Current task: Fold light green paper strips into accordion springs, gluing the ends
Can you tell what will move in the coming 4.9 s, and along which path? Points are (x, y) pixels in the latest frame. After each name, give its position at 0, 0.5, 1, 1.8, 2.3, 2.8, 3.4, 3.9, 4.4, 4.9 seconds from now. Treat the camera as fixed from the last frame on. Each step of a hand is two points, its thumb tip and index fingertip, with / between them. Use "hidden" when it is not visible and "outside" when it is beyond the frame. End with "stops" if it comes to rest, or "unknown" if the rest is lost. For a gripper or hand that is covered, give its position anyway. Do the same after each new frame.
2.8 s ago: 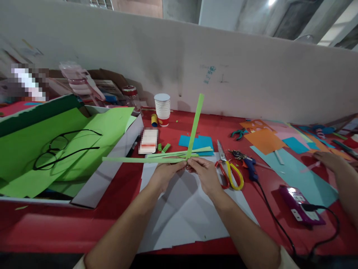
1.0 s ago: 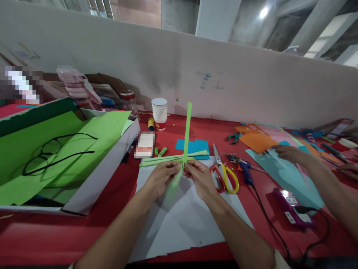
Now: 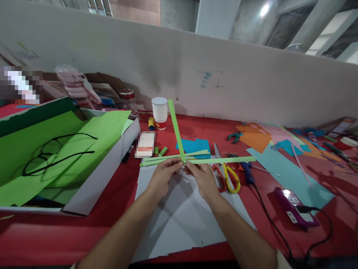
left hand: (185, 163)/(184, 162) (184, 164)/(183, 163) (184, 165)/(183, 163) (184, 164)/(182, 163) (181, 160)/(177, 165) (184, 163)/(181, 168) (184, 164)/(183, 165) (185, 166)/(183, 164) stops
right hand: (187, 162)/(184, 164) (186, 163)/(186, 165) (188, 161)/(187, 168) (185, 165)/(186, 172) (185, 164)/(182, 170) (184, 167)/(182, 170) (183, 167)/(183, 167) (184, 165)/(184, 169) (186, 163)/(187, 167) (190, 159)/(186, 165)

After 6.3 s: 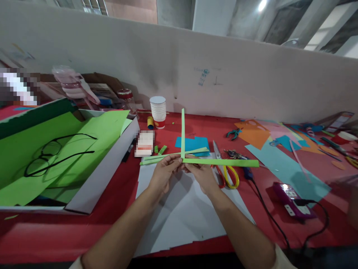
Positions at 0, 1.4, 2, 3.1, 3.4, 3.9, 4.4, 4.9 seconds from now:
right hand: (185, 162)/(182, 158) (190, 156)/(185, 162) (186, 163)/(188, 167) (182, 165)/(182, 162) (184, 162)/(183, 162) (186, 160)/(186, 161) (183, 165)/(182, 162) (184, 162)/(182, 161)

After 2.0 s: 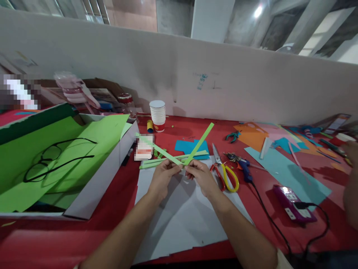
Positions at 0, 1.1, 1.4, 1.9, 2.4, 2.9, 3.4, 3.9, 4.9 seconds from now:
right hand: (185, 166)/(188, 171) (182, 169)/(181, 165) (183, 166)/(183, 166) (185, 164)/(185, 165) (182, 168)/(181, 165) (184, 166)/(182, 165) (186, 162)/(186, 167) stops

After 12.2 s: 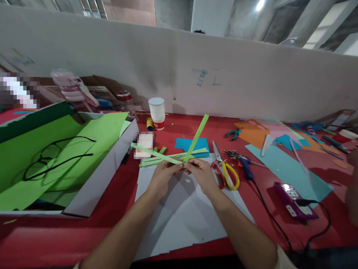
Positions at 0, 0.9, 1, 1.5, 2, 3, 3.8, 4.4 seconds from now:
right hand: (184, 163)/(183, 166) (183, 165)/(183, 165) (182, 164)/(182, 165) (184, 163)/(183, 165) (185, 161)/(182, 159) (184, 162)/(185, 163) (184, 166)/(180, 167) (183, 162)/(181, 169)

